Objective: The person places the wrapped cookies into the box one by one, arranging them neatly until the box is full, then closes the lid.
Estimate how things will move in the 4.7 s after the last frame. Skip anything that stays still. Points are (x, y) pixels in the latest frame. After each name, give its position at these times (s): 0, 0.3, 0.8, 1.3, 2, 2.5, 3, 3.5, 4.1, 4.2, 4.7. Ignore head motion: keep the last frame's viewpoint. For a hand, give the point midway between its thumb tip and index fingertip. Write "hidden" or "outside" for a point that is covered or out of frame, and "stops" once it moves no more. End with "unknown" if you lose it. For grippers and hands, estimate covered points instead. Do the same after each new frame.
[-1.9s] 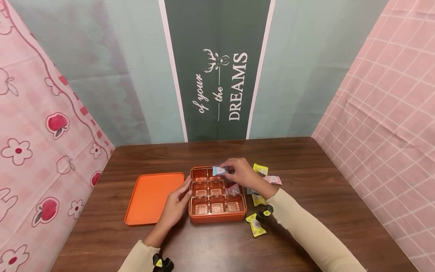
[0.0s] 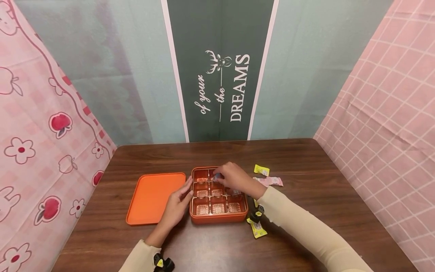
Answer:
right hand: (218, 180) (219, 181) (218, 181) (218, 181) (222, 180) (230, 177) (237, 174) (243, 171) (253, 167) (255, 167) (261, 166)

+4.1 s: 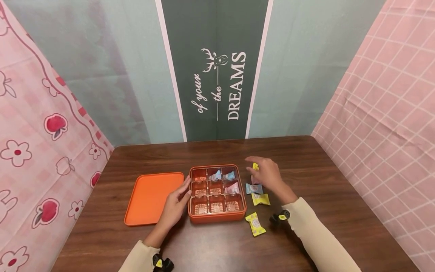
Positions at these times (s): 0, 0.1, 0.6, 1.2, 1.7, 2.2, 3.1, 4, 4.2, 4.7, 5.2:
yellow wrapped cookie: (257, 167) (257, 167) (257, 167) (259, 166) (258, 167) (258, 166) (255, 164) (248, 162) (246, 162) (241, 166) (239, 175)
right hand: (251, 166) (253, 165) (259, 165) (264, 167) (265, 168) (265, 169) (261, 166) (255, 165) (252, 166) (248, 170) (245, 178)

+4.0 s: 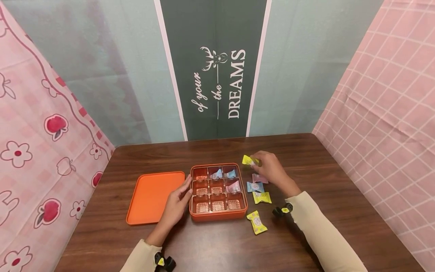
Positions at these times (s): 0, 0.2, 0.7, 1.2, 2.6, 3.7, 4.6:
yellow wrapped cookie: (249, 160) (247, 161) (242, 165) (240, 173) (238, 195) (235, 202) (235, 204)
right hand: (255, 164) (253, 164) (248, 168) (246, 177) (244, 199) (240, 206) (239, 206)

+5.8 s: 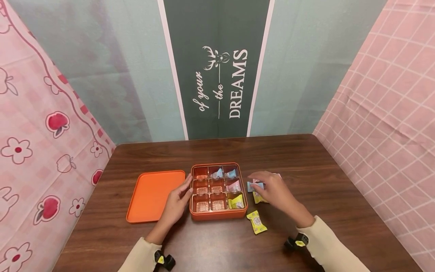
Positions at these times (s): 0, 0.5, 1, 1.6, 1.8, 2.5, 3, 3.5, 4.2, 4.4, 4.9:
yellow wrapped cookie: (259, 198) (259, 198) (259, 198) (260, 196) (261, 196) (259, 198) (257, 195) (255, 194) (252, 192) (248, 192) (238, 198)
right hand: (254, 184) (258, 186) (260, 193) (264, 198) (265, 200) (264, 200) (261, 198) (258, 197) (254, 195) (250, 195) (239, 201)

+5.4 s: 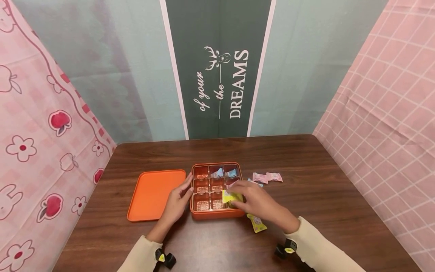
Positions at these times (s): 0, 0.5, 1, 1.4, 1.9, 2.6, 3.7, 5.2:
yellow wrapped cookie: (232, 196) (227, 198) (222, 201) stops
right hand: (232, 201) (227, 202) (223, 206) (222, 208) (220, 208) (220, 206) (232, 213) (253, 224)

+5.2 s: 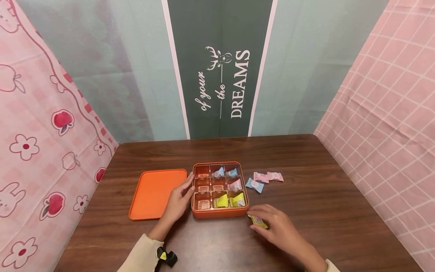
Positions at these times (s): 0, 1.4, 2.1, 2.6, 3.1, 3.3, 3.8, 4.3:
right hand: (254, 223) (260, 225) (259, 224) (267, 224) (266, 226) stops

